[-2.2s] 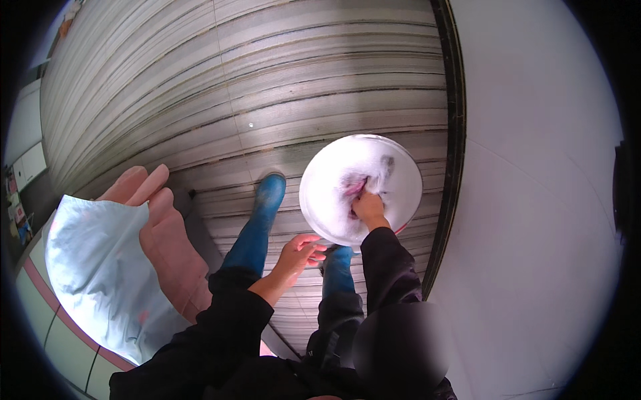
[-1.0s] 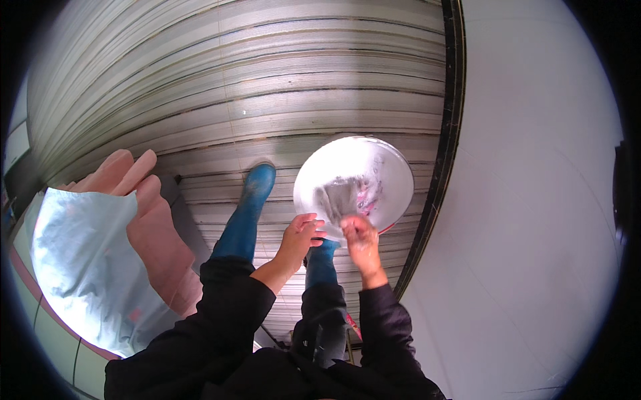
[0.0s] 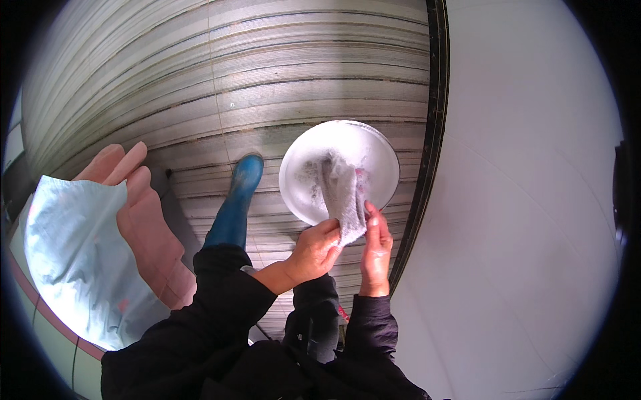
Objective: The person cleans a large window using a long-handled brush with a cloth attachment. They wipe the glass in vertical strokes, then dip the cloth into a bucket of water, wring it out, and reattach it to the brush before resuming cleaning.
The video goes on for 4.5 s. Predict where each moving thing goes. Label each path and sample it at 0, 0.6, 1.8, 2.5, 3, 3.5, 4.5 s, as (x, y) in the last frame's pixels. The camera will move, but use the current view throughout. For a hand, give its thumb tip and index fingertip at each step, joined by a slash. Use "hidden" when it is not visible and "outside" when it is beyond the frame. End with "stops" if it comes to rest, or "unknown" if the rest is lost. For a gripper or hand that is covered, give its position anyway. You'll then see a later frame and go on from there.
grey cleaning cloth: (344, 200) (348, 223) (334, 184) (329, 206) (347, 189) (351, 180) (347, 201)
left hand: (342, 241)/(352, 228) (324, 211)/(333, 204) (319, 220)/(321, 204) (329, 204)/(332, 194) (330, 208)/(328, 204) (322, 208)/(318, 203) (327, 199)/(336, 200)
right hand: (371, 218)/(366, 205) (374, 242)/(350, 229) (328, 192)/(333, 195) (319, 244)/(322, 237) (384, 185)/(391, 179) (346, 188)/(348, 186) (383, 192)/(374, 194)

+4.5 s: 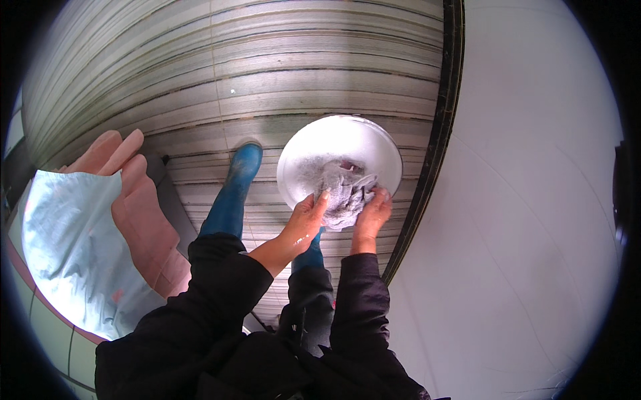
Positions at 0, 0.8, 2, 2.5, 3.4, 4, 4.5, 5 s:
grey cleaning cloth: (346, 196) (351, 181) (344, 212) (339, 202) (342, 215) (323, 208) (345, 210) (348, 277)
left hand: (324, 194)/(334, 194) (317, 196)/(314, 189) (349, 234)/(352, 216) (344, 222)/(330, 192) (348, 233)/(351, 226) (341, 227)/(325, 207) (344, 230)/(338, 201) (336, 254)/(346, 249)
right hand: (383, 189)/(373, 190) (350, 185)/(352, 177) (344, 193)/(342, 185) (336, 181)/(349, 175) (349, 184)/(339, 186) (327, 184)/(325, 187) (364, 189)/(351, 188) (389, 288)/(380, 265)

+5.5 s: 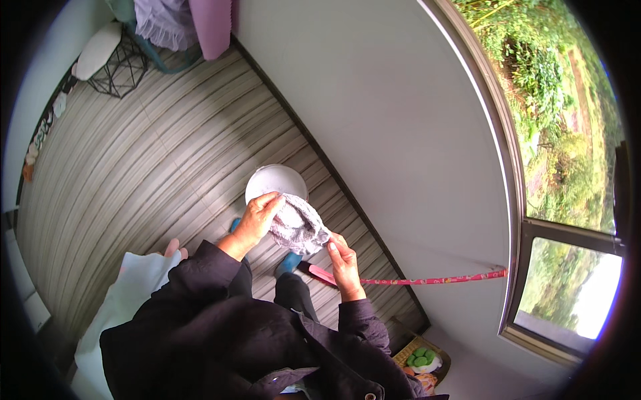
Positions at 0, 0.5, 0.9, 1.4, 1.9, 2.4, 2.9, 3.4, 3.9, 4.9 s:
grey cleaning cloth: (298, 225) (371, 255) (414, 285) (413, 295) (388, 294) (356, 271) (345, 186) (412, 205) hidden (536, 390)
broom with pink patterned handle: (396, 282) (396, 282) (396, 282) (396, 282) (405, 270) (361, 329) (372, 295) (372, 304) (394, 290) (439, 308)
left hand: (283, 201)/(287, 206) (353, 241)/(352, 242) (394, 281)/(399, 273) (414, 292)/(412, 289) (398, 276)/(399, 274) (356, 250)/(364, 229) (364, 107)/(394, 110) (517, 103)/(516, 103) unknown
right hand: (327, 245)/(323, 231) (390, 261)/(390, 241) (429, 299)/(428, 283) (443, 289)/(442, 283) (392, 270)/(393, 270) (354, 326)/(356, 326) (365, 373)/(365, 368) (374, 365)/(376, 352) (366, 343)/(377, 336) (387, 330)/(388, 325)

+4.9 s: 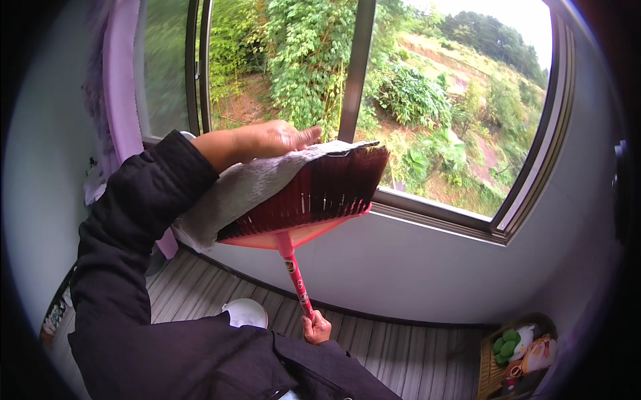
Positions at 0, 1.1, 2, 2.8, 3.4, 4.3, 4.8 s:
grey cleaning cloth: (250, 185) (300, 151) (336, 222) (378, 250) (389, 233) (339, 193) (380, 177)
broom with pink patterned handle: (291, 264) (287, 260) (344, 285) (351, 303) (346, 307) (365, 271) (386, 261)
left hand: (318, 137)/(300, 157) (375, 89)/(377, 96) (338, 126)/(344, 127) (333, 156)/(332, 160) (314, 173)/(316, 171) (253, 168)/(263, 164) (270, 207)/(270, 189)
right hand: (304, 316)/(308, 316) (306, 316)/(316, 319) (323, 320)/(328, 328) (319, 330)/(325, 340) (326, 316)/(328, 326) (352, 307)/(352, 309) (368, 297)/(367, 302)

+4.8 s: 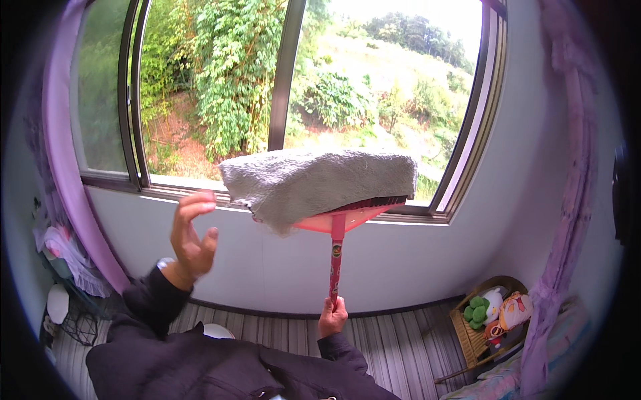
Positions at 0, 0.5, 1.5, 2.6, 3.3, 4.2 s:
grey cleaning cloth: (316, 183) (371, 113) (461, 2) hidden hidden hidden
broom with pink patterned handle: (335, 260) (373, 227) (463, 112) (527, 62) (528, 53) (501, 56)
left hand: (219, 228)/(217, 211) (353, 301)/(359, 300) (466, 54)/(465, 67) (458, 131)/(448, 121) (427, 188)/(424, 183) (432, 161)/(427, 159)
right hand: (328, 297)/(328, 302) (362, 265)/(360, 259) (421, 280)/(439, 264) (548, 151)/(553, 131) (542, 133)/(547, 117) (508, 140)/(517, 121)

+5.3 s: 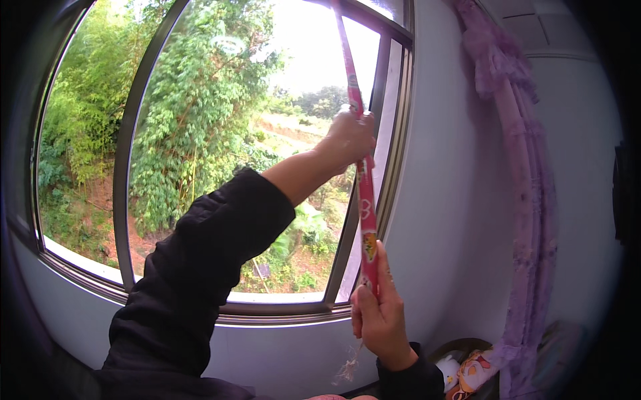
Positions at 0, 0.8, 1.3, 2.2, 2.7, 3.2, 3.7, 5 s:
broom with pink patterned handle: (357, 108) (372, 113) (279, 80) (334, 100) (386, 125) (344, 112) (265, 89) (311, 84)
left hand: (375, 128)/(371, 132) (377, 154)/(374, 142) (302, 102)/(281, 103) (343, 129)/(333, 129) (387, 157)/(382, 154) (348, 135)/(334, 141) (271, 122)/(263, 125) (324, 108)/(300, 97)
right hand: (366, 288)/(382, 246) (362, 300)/(380, 256) (277, 310)/(295, 253) (330, 287)/(338, 251) (375, 270)/(378, 245) (318, 271)/(324, 242) (249, 268)/(255, 234) (332, 253)/(324, 227)

